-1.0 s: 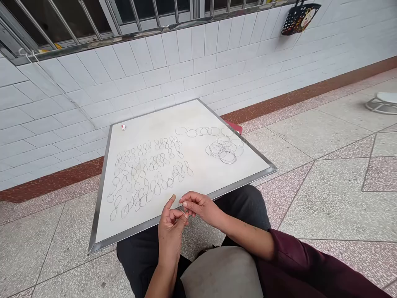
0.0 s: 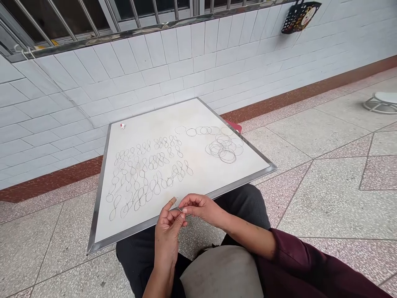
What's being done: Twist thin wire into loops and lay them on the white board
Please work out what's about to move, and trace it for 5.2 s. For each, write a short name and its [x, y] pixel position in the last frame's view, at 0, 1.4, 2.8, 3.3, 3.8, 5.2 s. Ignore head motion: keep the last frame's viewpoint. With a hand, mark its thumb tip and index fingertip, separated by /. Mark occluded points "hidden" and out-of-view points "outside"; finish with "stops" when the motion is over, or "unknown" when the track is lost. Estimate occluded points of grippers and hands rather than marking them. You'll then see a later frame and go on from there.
thin wire loop: [181, 210] [183, 209] [181, 210] [181, 217] stops
left hand: [184, 212]/[176, 199] [180, 213]/[174, 205] [183, 214]/[178, 206] [185, 220]/[181, 207] stops
right hand: [182, 212]/[180, 209] [184, 211]/[185, 202] [182, 214]/[183, 209] [182, 220]/[183, 215] stops

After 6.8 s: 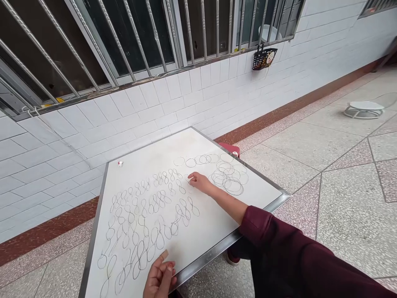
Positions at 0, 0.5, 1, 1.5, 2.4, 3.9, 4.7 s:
thin wire loop: hidden [181, 240] [182, 254] [183, 257] [185, 264] [184, 275] [188, 275]
short wire tie: [189, 178] [182, 235] [181, 249] [182, 253] hidden hidden hidden
right hand: [189, 184]/[188, 180] [182, 235]/[182, 230] [182, 253]/[182, 244] [183, 256]/[181, 246] [185, 262]/[188, 256] [188, 279]/[189, 273] [190, 281]/[190, 269]

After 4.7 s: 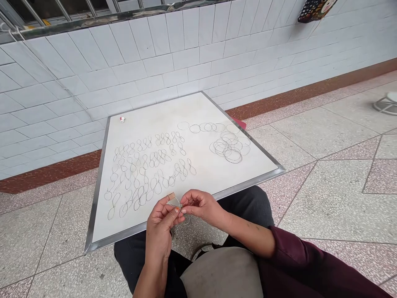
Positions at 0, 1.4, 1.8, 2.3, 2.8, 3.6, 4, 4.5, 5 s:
thin wire loop: [181, 209] [181, 215] [181, 218] stops
left hand: [180, 206]/[175, 196] [179, 211]/[177, 201] [179, 215]/[177, 204] [180, 216]/[177, 204] [181, 215]/[178, 205] [178, 212]/[174, 202] stops
right hand: [182, 213]/[182, 206] [183, 220]/[183, 214] [183, 224]/[184, 217] [184, 225]/[185, 217] [185, 226]/[185, 217] [184, 224]/[187, 220] [184, 220]/[182, 219] [185, 217]/[185, 220] [187, 221]/[186, 225]

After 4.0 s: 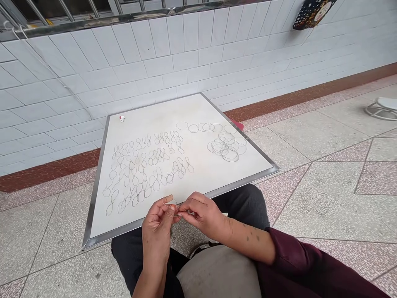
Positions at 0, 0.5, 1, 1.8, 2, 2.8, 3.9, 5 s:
left hand: [174, 205]/[172, 198] [176, 204]/[172, 198] [175, 205]/[171, 197] [177, 206]/[169, 194] [181, 208]/[172, 194] [184, 211]/[173, 190] [182, 209]/[169, 190] [183, 208]/[168, 190]

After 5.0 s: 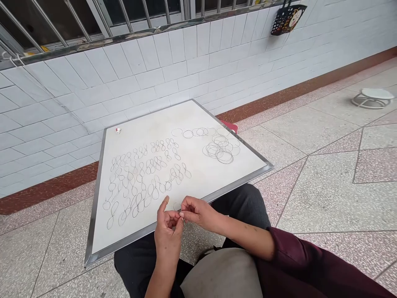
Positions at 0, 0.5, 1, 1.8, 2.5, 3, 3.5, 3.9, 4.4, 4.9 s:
left hand: [181, 214]/[166, 198] [181, 214]/[165, 198] [181, 216]/[166, 198] [178, 213]/[168, 199] [181, 213]/[177, 202] [181, 213]/[175, 201] [179, 213]/[178, 204] [180, 214]/[178, 204] [181, 217]/[174, 204] [178, 217]/[168, 205]
right hand: [180, 215]/[184, 215] [180, 216]/[183, 216] [179, 215]/[181, 217] [179, 209]/[180, 211] [181, 209]/[183, 210] [182, 212]/[180, 213] [183, 211]/[182, 212] [184, 214]/[182, 213] [183, 219]/[178, 214] [183, 221]/[177, 213]

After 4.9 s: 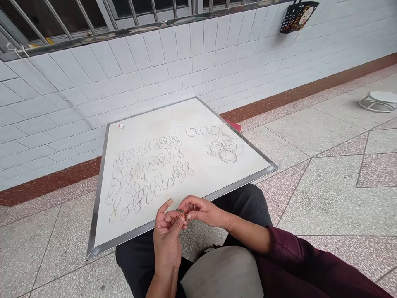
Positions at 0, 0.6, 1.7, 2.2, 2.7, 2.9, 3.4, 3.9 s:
left hand: [182, 214]/[171, 202] [185, 214]/[172, 200] [182, 218]/[178, 201] [180, 212]/[172, 198] [183, 213]/[171, 201] [184, 215]/[170, 202] [177, 213]/[169, 202] [179, 218]/[172, 209]
right hand: [187, 218]/[180, 210] [186, 213]/[185, 212] [181, 213]/[183, 210] [181, 208]/[180, 206] [182, 213]/[183, 211] [183, 213]/[183, 211] [179, 212]/[176, 208] [180, 215]/[179, 209]

